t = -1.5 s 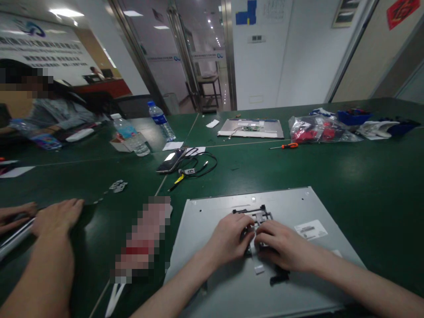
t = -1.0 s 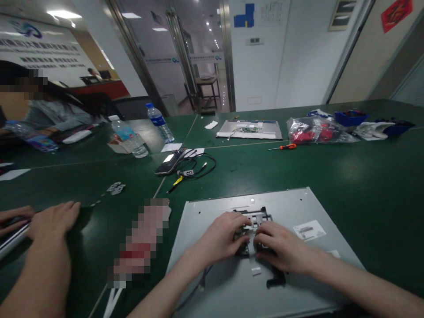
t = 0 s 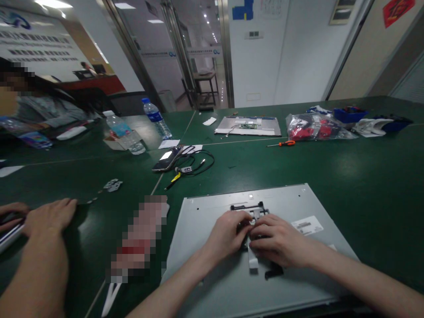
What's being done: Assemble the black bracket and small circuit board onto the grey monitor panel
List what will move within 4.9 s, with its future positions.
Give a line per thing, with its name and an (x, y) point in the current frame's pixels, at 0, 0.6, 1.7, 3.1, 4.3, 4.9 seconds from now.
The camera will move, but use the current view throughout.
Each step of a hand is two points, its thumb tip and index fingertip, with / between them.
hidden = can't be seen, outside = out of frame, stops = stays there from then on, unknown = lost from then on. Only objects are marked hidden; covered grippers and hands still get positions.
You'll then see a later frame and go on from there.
left hand: (248, 228)/(252, 225) (249, 241)/(252, 241) (250, 253)/(255, 237) (251, 251)/(256, 235) stops
right hand: (257, 252)/(251, 252) (257, 250)/(249, 245) (256, 251)/(250, 248) (259, 247)/(254, 243) (257, 246)/(245, 235) (259, 246)/(246, 230)

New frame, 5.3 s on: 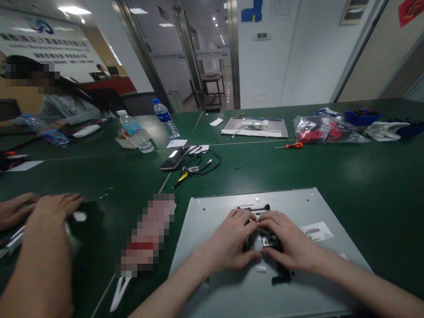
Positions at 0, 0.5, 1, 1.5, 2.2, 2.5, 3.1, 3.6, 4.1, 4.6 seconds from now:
grey-white flat ribbon cable: (259, 248) (260, 254) (260, 255) (259, 256) (260, 257) stops
right hand: (267, 251)/(258, 232) (264, 258)/(257, 253) (265, 257)/(258, 248) (263, 254)/(257, 249) (262, 253)/(254, 247) (262, 254)/(254, 247) (263, 253)/(257, 248) (266, 252)/(259, 251) (264, 253)/(256, 251) (262, 251)/(254, 248)

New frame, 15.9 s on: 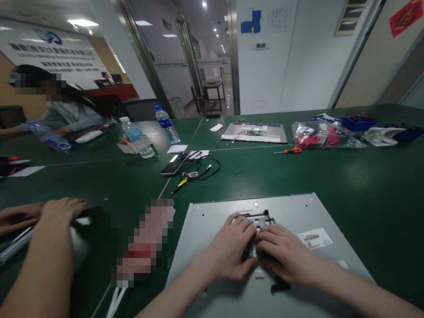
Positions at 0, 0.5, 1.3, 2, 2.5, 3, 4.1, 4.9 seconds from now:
right hand: (263, 259)/(257, 259) (263, 259)/(257, 258) (264, 260)/(258, 258) (262, 260)/(253, 256) (262, 257)/(254, 255) (263, 257)/(261, 253) (267, 268)/(260, 263) (264, 260)/(257, 254)

